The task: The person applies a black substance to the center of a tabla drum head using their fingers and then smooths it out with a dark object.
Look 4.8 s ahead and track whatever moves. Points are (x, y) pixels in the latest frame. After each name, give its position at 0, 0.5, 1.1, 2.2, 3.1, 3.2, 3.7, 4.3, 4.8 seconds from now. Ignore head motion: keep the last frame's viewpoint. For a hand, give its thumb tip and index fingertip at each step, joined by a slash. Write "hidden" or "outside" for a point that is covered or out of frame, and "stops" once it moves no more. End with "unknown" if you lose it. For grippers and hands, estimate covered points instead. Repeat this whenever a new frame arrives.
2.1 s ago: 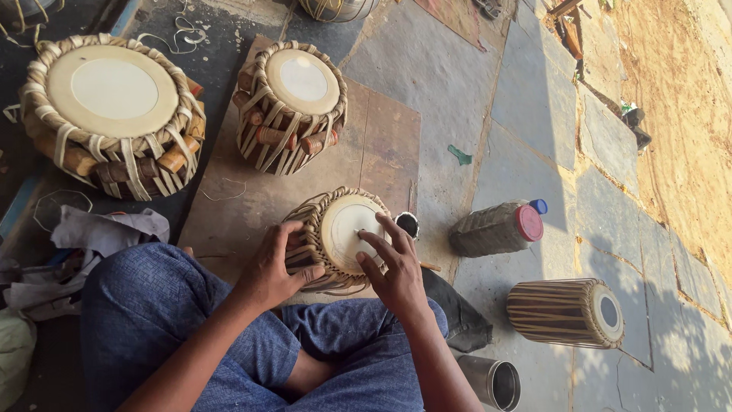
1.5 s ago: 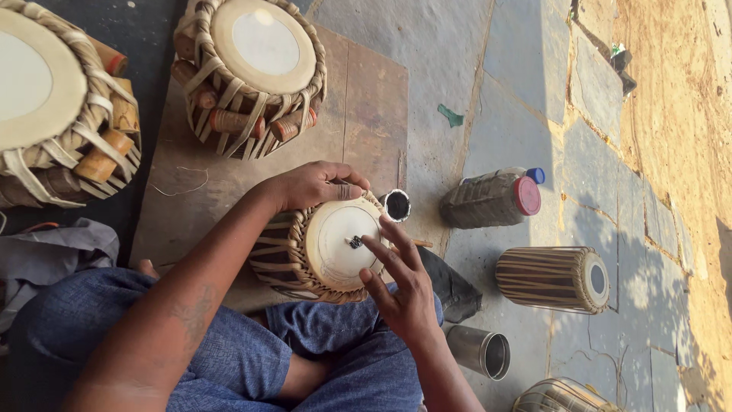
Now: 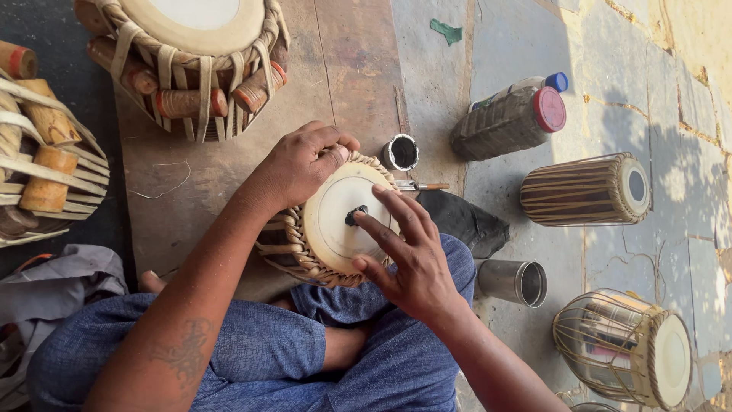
left hand: (344, 152)/(351, 146) (340, 146)/(329, 146) (339, 145)/(324, 155) stops
right hand: (358, 259)/(363, 214) (361, 256)/(362, 215) (358, 263)/(361, 217) (353, 277)/(360, 218) (349, 276)/(354, 213) (348, 275)/(354, 213) (355, 277)/(358, 214) (360, 272)/(356, 209) (351, 271)/(350, 212)

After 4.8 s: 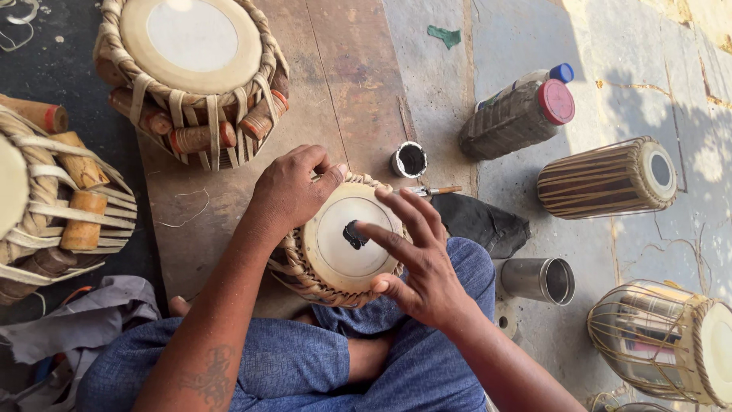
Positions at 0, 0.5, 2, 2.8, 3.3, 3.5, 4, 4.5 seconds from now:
small tabla drum with braided rim and black paste spot: (342, 239) (338, 241) (318, 235) (335, 242) (335, 244) (335, 244) (337, 247) (340, 248)
left hand: (342, 168)/(322, 174) (324, 167)/(300, 180) (322, 170)/(309, 167) (341, 178)/(336, 177) (344, 179)/(338, 178) (344, 179)/(337, 179) (346, 179)/(336, 178) (339, 174)/(311, 156)
right hand: (358, 290)/(354, 231) (368, 296)/(361, 229) (346, 303)/(348, 240) (361, 304)/(359, 242) (362, 307)/(356, 247) (359, 306)/(353, 240) (352, 313)/(345, 241) (380, 302)/(374, 235)

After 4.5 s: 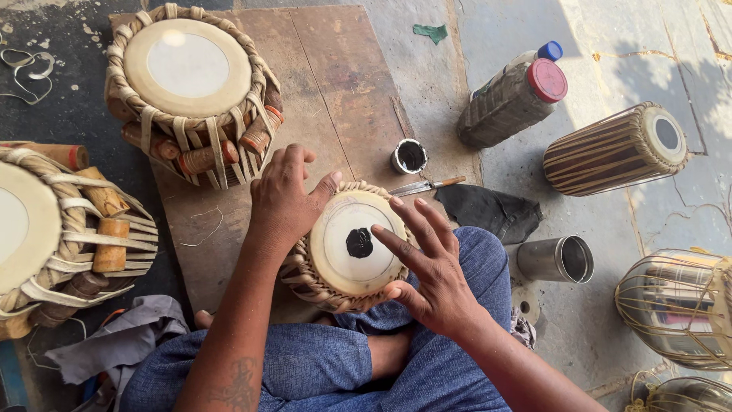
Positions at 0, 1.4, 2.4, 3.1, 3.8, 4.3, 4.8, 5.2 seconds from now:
left hand: (339, 176)/(312, 162) (349, 183)/(342, 178) (347, 185)/(340, 178) (343, 178)/(308, 176) (346, 186)/(340, 184) unknown
right hand: (385, 292)/(375, 230) (360, 301)/(355, 232) (367, 299)/(358, 234) (376, 295)/(368, 230) (362, 301)/(359, 238) (350, 304)/(349, 246) (345, 292)/(343, 241) (357, 297)/(355, 240)

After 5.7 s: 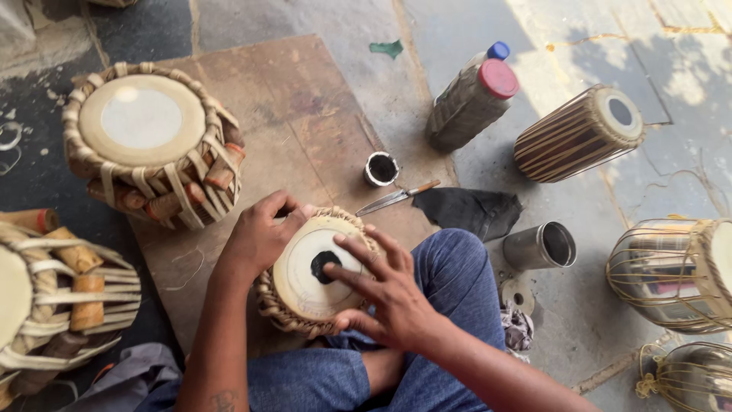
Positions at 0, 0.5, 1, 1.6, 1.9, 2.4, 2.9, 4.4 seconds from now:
left hand: (304, 213)/(294, 216) (297, 206)/(276, 196) (322, 209)/(318, 202) (321, 209)/(317, 204) (322, 209)/(318, 205) (321, 209)/(318, 203) (322, 209)/(319, 204) (320, 209)/(325, 206)
right hand: (337, 324)/(330, 271) (344, 312)/(339, 252) (345, 316)/(344, 256) (341, 321)/(338, 260) (341, 321)/(339, 262) (348, 321)/(346, 264) (345, 322)/(336, 257) (338, 335)/(328, 269)

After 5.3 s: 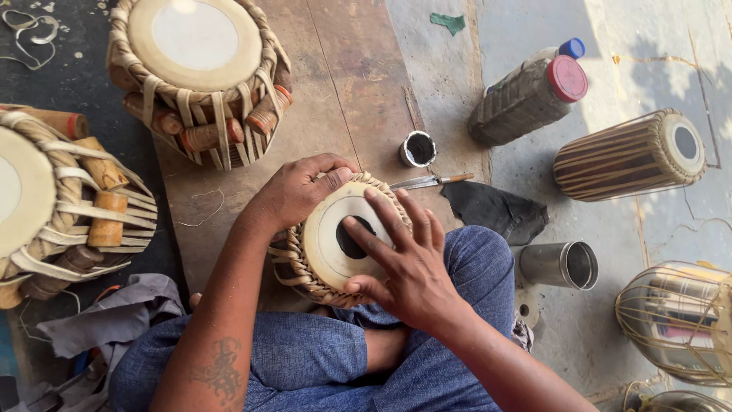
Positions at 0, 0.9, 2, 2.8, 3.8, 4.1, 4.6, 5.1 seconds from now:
left hand: (349, 173)/(351, 171) (346, 175)/(346, 175) (340, 167)/(313, 175) (353, 176)/(354, 171) (352, 177)/(354, 173) (351, 175)/(353, 171) (345, 178)/(317, 174) (349, 179)/(351, 172)
right hand: (348, 298)/(351, 234) (352, 303)/(353, 238) (367, 289)/(372, 226) (348, 297)/(348, 236) (355, 305)/(359, 244) (356, 286)/(361, 228) (375, 297)/(378, 234) (352, 308)/(353, 241)

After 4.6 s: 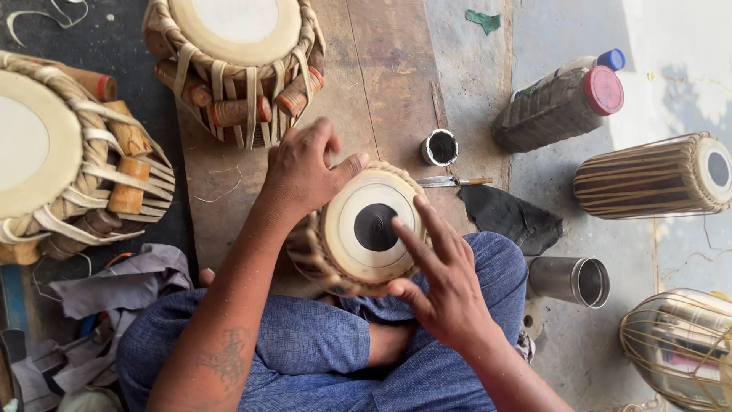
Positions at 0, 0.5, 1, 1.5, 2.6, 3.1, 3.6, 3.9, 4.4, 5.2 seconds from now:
small tabla drum with braided rim and black paste spot: (361, 229) (360, 233) (360, 231) (361, 232) (321, 202) (349, 215) (359, 223) stops
left hand: (367, 165)/(338, 159) (372, 166)/(374, 160) (370, 163)/(368, 162) (372, 162)/(369, 160) (316, 131)/(298, 141) (354, 150)/(359, 143) (365, 163)/(367, 154) (364, 160)/(363, 158) (368, 158)/(364, 158) (371, 155)/(366, 157)
right hand: (391, 289)/(398, 225) (367, 297)/(372, 229) (366, 296)/(368, 232) (364, 284)/(371, 220) (353, 254)/(357, 186) (392, 256)/(386, 188) (364, 292)/(359, 223) (366, 299)/(366, 228) (358, 287)/(363, 221) (364, 294)/(367, 228)

